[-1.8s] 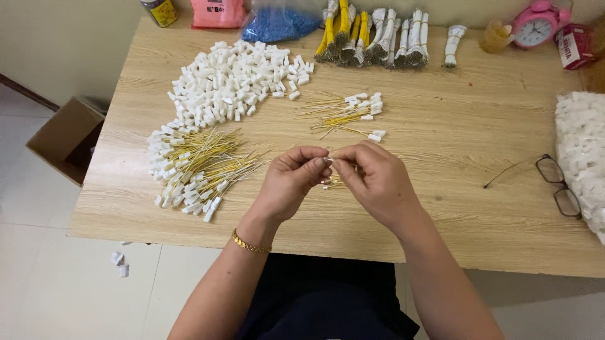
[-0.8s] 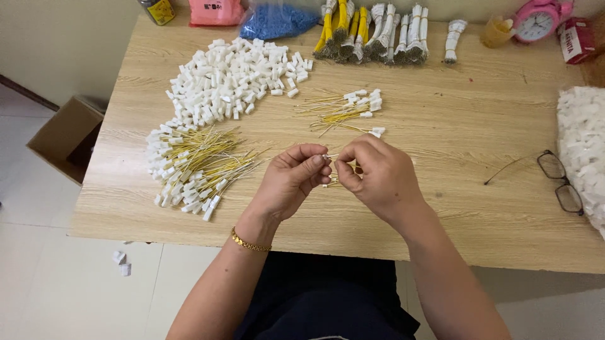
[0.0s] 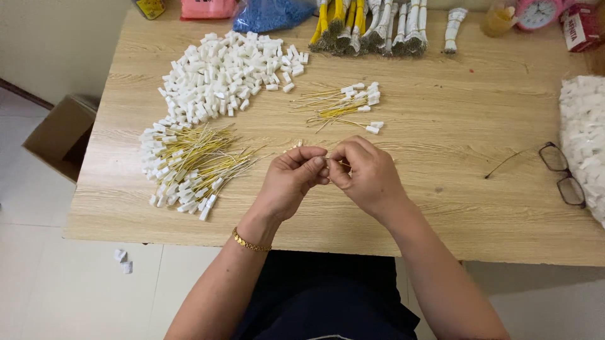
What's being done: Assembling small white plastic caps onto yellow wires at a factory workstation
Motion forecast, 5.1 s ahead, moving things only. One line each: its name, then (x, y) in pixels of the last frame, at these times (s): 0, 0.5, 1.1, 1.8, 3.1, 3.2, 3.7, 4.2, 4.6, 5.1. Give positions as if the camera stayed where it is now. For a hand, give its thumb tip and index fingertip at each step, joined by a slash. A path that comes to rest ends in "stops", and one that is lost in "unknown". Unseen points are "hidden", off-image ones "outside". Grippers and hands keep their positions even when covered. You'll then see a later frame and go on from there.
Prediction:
yellow and white wire pair with white connector: (346, 165) (358, 174) (358, 174) (358, 174) hidden hidden hidden hidden hidden hidden
yellow and white wire pair with white connector: (354, 123) (354, 123) (356, 117) (348, 161) (321, 156) (347, 155) (361, 151) (361, 159) (353, 168) (355, 170)
small white plastic cap: hidden hidden hidden hidden hidden hidden hidden (317, 144) (323, 157) (323, 159)
left hand: (320, 160)/(324, 154) (326, 173)/(329, 170) (324, 140)/(321, 114) (341, 153)/(353, 163) (315, 157)/(313, 159) (312, 156)/(310, 160) (306, 173)/(305, 170) (316, 149)/(313, 141) (320, 157)/(323, 150) (320, 157)/(324, 150)
right hand: (331, 158)/(335, 162) (372, 137)/(374, 133) (374, 127)/(375, 115) (355, 160)/(356, 165) (325, 155)/(325, 155) (322, 148)/(324, 155) (341, 145)/(343, 146) (341, 157)/(342, 154) (338, 163)/(337, 166) (340, 159)/(339, 167)

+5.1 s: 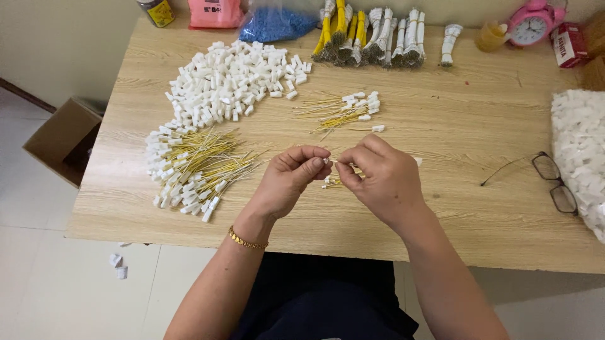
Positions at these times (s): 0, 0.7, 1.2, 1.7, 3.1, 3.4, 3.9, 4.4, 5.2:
yellow and white wire pair with white connector: (357, 129) (357, 129) (357, 129) (357, 129) (356, 130) (364, 122) (364, 137) (340, 155) (355, 155)
left hand: (323, 159)/(327, 152) (326, 162)/(327, 155) (321, 157)/(325, 152) (322, 158)/(326, 152) (324, 175)/(327, 167) (338, 147)/(330, 121) (355, 142)/(362, 138) (320, 163)/(325, 162) (310, 174)/(306, 165)
right hand: (343, 160)/(342, 167) (343, 160)/(343, 167) (343, 161)/(338, 163) (346, 157)/(348, 165) (372, 135)/(375, 127) (389, 124)/(385, 119) (373, 141)/(368, 131) (356, 149)/(355, 146) (338, 156)/(338, 154)

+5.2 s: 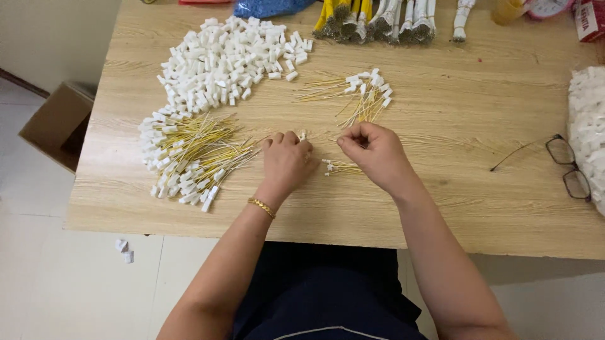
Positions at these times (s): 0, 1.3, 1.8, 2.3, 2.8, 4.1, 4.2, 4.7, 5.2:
small white plastic cap: hidden (321, 137) (324, 135) (329, 139) (329, 140) (331, 140) stops
left hand: (312, 162)/(308, 152) (317, 141)/(324, 128) (317, 135)/(328, 130) (320, 136)/(332, 134) (320, 137)/(333, 134) (322, 139)/(330, 131) (323, 140)/(330, 133) (323, 143)/(330, 135) (326, 144)/(330, 138)
right hand: (342, 144)/(342, 142) (345, 146)/(348, 145) (345, 145)/(349, 147) (348, 140)/(349, 146) (350, 141)/(348, 148) (349, 144)/(352, 149) (349, 142)/(354, 148) (354, 139)/(354, 148) (361, 142)/(359, 150)

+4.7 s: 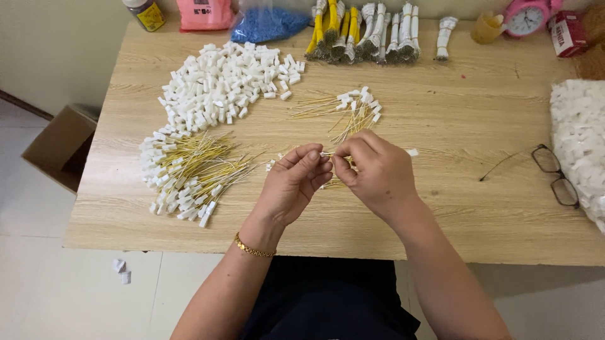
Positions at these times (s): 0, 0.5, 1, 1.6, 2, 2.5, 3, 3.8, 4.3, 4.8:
yellow and white wire pair with white connector: (352, 161) (351, 162) (350, 163) (357, 173) (357, 172) (357, 170) hidden hidden hidden hidden
yellow and white wire pair with white connector: hidden hidden hidden hidden (363, 130) (367, 109) (358, 138) (359, 141) (359, 149) (356, 165)
left hand: (313, 155)/(320, 147) (317, 157)/(320, 150) (323, 158)/(326, 153) (326, 178)/(328, 176) (364, 163)/(361, 156) (332, 131)/(329, 131) (329, 150)/(332, 147) (302, 151)/(300, 147) (299, 154)/(298, 153) (320, 160)/(319, 152)
right hand: (341, 150)/(341, 159) (347, 153)/(345, 160) (340, 155)/(343, 159) (387, 133)/(386, 129) (374, 125)/(372, 118) (388, 116)/(387, 107) (391, 141)/(386, 131) (343, 139)/(343, 142) (341, 147)/(339, 146) (336, 162)/(341, 165)

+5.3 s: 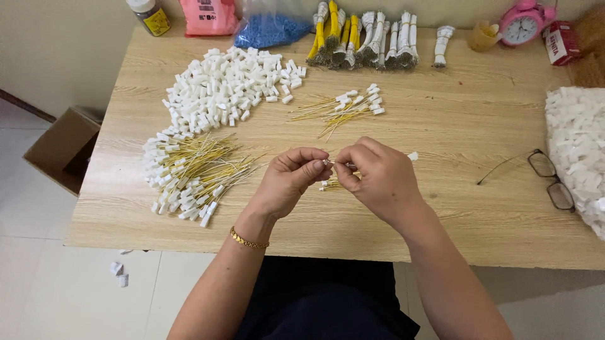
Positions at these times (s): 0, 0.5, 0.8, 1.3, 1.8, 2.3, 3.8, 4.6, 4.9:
yellow and white wire pair with white connector: hidden hidden hidden hidden hidden hidden (355, 116) (363, 146) (328, 166)
left hand: (321, 164)/(324, 156) (324, 165)/(326, 159) (326, 159)/(330, 153) (320, 157)/(324, 152) (324, 160)/(328, 154) (326, 164)/(327, 157) (323, 165)/(326, 160) (317, 158)/(321, 160) (323, 170)/(324, 172)
right hand: (342, 161)/(341, 165) (339, 162)/(338, 168) (337, 159)/(337, 161) (338, 166)/(339, 165) (344, 160)/(350, 165) (345, 158)/(348, 166) (373, 118)/(377, 105) (399, 147)/(401, 120) (333, 163)/(335, 163)

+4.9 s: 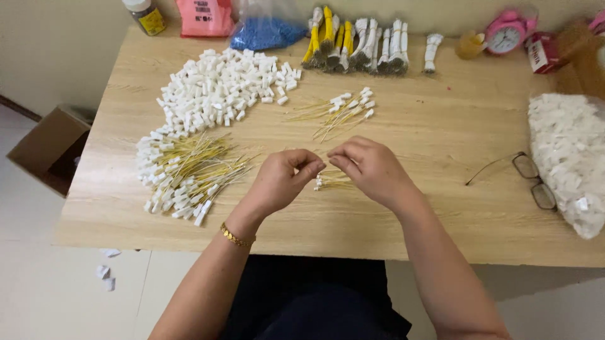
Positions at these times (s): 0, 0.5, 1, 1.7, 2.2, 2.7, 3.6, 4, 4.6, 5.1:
yellow and white wire pair with white connector: (326, 161) (315, 155) (351, 142) (345, 152) (348, 153) (345, 158) stops
small white plastic cap: hidden hidden hidden (306, 139) (317, 144) (317, 148) (315, 148) (318, 151) (319, 151) (324, 152)
left hand: (321, 165)/(322, 167) (306, 157)/(306, 161) (300, 150)/(294, 143) (302, 140)/(307, 131) (309, 143)/(316, 137) (310, 147)/(317, 141) (307, 148)/(315, 143) (309, 150)/(316, 146) (311, 151)/(317, 146) (319, 153)/(322, 149)
right hand: (331, 158)/(333, 158) (314, 153)/(313, 154) (335, 142)/(335, 144) (327, 152)/(329, 148) (337, 147)/(336, 149) (337, 148)/(335, 153) (327, 152)/(329, 155) (337, 151)/(335, 154) stops

